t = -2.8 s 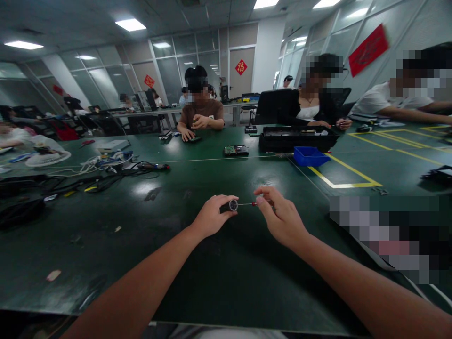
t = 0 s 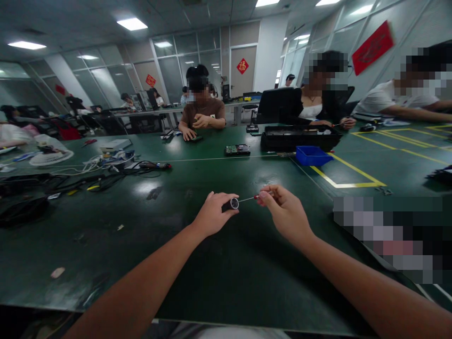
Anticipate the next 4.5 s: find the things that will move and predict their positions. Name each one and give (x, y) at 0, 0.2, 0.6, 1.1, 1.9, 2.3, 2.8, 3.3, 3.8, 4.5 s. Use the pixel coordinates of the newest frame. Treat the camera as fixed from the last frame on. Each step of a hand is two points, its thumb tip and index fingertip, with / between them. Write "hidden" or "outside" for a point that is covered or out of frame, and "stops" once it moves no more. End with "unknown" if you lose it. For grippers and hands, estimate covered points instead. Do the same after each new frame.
right hand: (260, 192)/(259, 193) (268, 184)/(262, 191) (267, 187)/(261, 190) (258, 195)/(257, 196) (260, 197)/(256, 190) (269, 183)/(266, 190) (257, 200)/(253, 197) (258, 199)/(253, 198) (256, 202)/(252, 200) (260, 199)/(255, 198)

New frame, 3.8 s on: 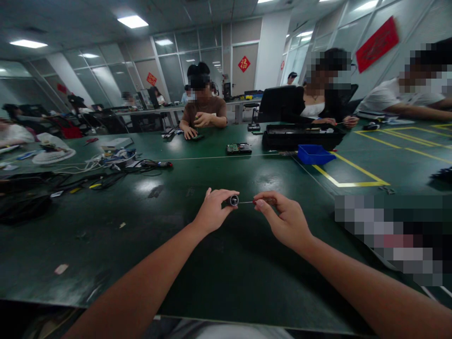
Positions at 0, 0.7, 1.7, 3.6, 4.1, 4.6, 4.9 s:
black cylindrical device with silver rim: (229, 202) (229, 203) (224, 198) hidden (27, 243) (31, 236) (89, 209)
small round metal end cap: (234, 201) (235, 202) (245, 211) hidden hidden hidden hidden

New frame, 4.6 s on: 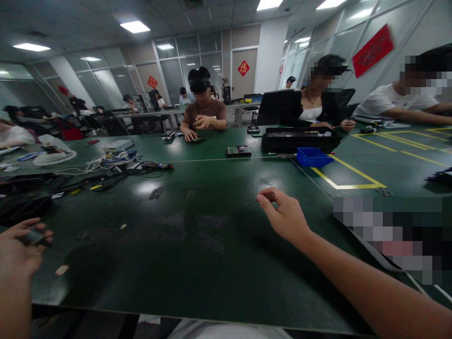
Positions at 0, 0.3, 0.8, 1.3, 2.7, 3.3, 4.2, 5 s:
black cylindrical device with silver rim: (32, 237) (91, 210) (208, 192) (225, 202) (229, 208) (227, 205) stops
left hand: (37, 232)/(36, 225) (97, 207)/(97, 198) (210, 193)/(216, 187) (231, 209)/(235, 199) (236, 213)/(241, 201) (234, 211)/(239, 198) stops

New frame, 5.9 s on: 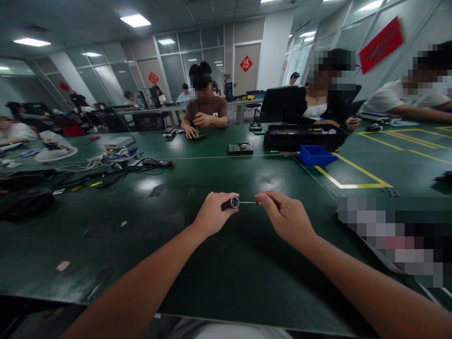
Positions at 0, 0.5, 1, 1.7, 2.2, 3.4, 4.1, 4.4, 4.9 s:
right hand: (261, 196)/(256, 200) (260, 197)/(252, 198) (263, 196)/(259, 188) (268, 188)/(264, 193) (261, 197)/(258, 198) (268, 185)/(264, 192) (262, 192)/(259, 198) (261, 199)/(253, 196) (259, 198)/(254, 201)

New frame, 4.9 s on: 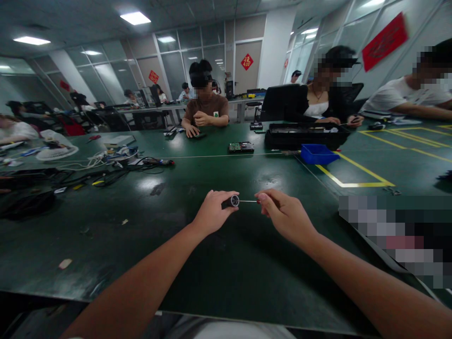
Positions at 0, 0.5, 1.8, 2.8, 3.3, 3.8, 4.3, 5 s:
small red-handled screwdriver: (258, 202) (260, 198) (260, 200) (259, 200) (258, 201) (261, 200) (261, 199) (270, 190)
small round metal end cap: (235, 201) (234, 197) (234, 198) (236, 200) (235, 200) (235, 201) (237, 203) (247, 207)
left hand: (236, 208)/(240, 194) (235, 203)/(239, 190) (236, 205)/(239, 192) (237, 207)/(240, 194) (236, 207)/(239, 194) (236, 209)/(238, 195) (236, 210)/(239, 197) (245, 213)/(243, 201)
right hand: (260, 196)/(255, 199) (263, 191)/(259, 198) (262, 196)/(260, 203) (262, 197)/(259, 201) (260, 197)/(258, 202) (263, 196)/(261, 201) (263, 195)/(261, 201) (269, 188)/(274, 188)

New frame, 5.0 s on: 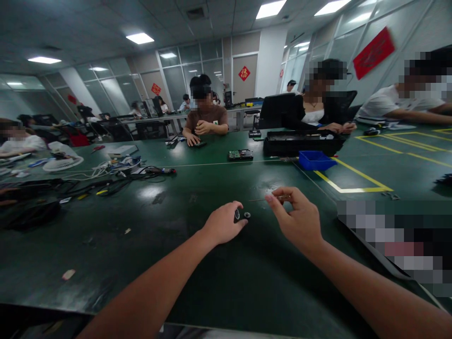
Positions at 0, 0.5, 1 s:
left hand: (245, 220)/(243, 208) (248, 214)/(243, 214) (239, 211)/(238, 206)

